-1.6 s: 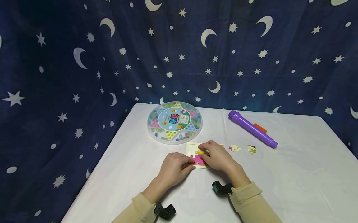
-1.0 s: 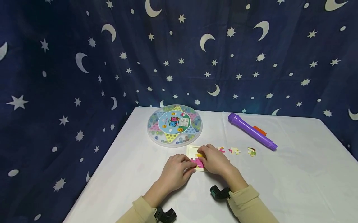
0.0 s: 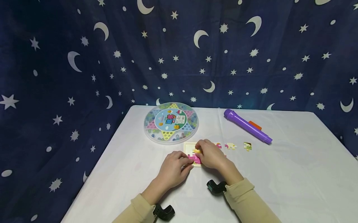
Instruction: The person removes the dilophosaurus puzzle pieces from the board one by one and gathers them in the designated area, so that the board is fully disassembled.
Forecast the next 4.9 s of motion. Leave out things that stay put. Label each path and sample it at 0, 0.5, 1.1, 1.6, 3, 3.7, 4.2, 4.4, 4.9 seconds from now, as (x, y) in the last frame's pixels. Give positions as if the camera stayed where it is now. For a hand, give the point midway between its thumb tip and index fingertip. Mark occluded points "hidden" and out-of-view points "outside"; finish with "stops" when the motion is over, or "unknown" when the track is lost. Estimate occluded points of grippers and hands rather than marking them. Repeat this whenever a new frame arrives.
pink and yellow cross-shaped puzzle piece: (197, 154) (197, 153) (197, 153) (197, 153) (233, 158) stops
right hand: (197, 153) (196, 151) (198, 151) (197, 151) (233, 153) (224, 146) (207, 147) (203, 150) (200, 152)

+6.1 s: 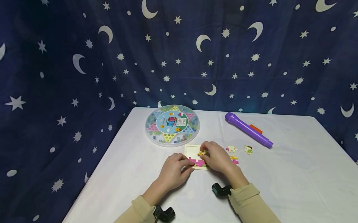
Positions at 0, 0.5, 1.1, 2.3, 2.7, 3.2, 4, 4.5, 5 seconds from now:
yellow, cream and green puzzle piece: (202, 154) (202, 154) (213, 151) (249, 161) stops
left hand: (195, 167) (195, 167) (195, 167) (195, 168) (195, 168) (186, 162) stops
right hand: (202, 155) (201, 154) (216, 151) (256, 160) (256, 160) (243, 154) (201, 162) (192, 163) (191, 163)

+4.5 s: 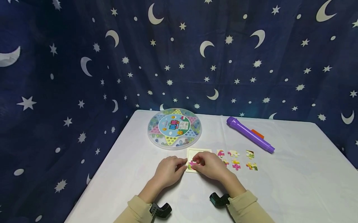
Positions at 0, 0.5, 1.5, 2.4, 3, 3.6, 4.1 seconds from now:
pink corner puzzle piece with green edge: (192, 165) (192, 166) (192, 165) (192, 165) (192, 165) (193, 164) (217, 166)
right hand: (194, 166) (193, 166) (194, 165) (195, 165) (195, 165) (194, 162) (218, 164)

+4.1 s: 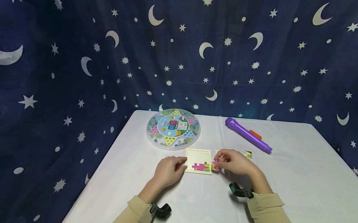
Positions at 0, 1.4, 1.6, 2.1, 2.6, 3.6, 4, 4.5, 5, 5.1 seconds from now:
pink corner puzzle piece with green edge: (215, 166) (222, 175) stops
mostly pink edge puzzle piece: (200, 167) (200, 167) (200, 167) (197, 166) (198, 167) (198, 166) (198, 166) (200, 164) (218, 165) (224, 167)
right hand: (216, 164) (213, 162) (207, 163) (197, 168) (198, 168) (198, 168) (198, 168) (200, 166) (221, 168) (227, 169)

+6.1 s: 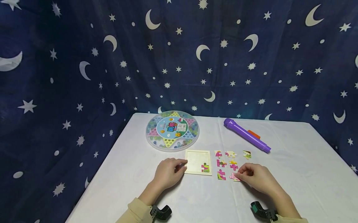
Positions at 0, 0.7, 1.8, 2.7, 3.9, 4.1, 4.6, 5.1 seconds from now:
green corner puzzle piece with pink patch: (205, 168) (205, 168) (206, 168) (205, 167) (206, 168) (215, 170) (248, 178) (252, 181)
right hand: (239, 176) (237, 175) (207, 170) (206, 168) (208, 166) (217, 167) (248, 173) (253, 177)

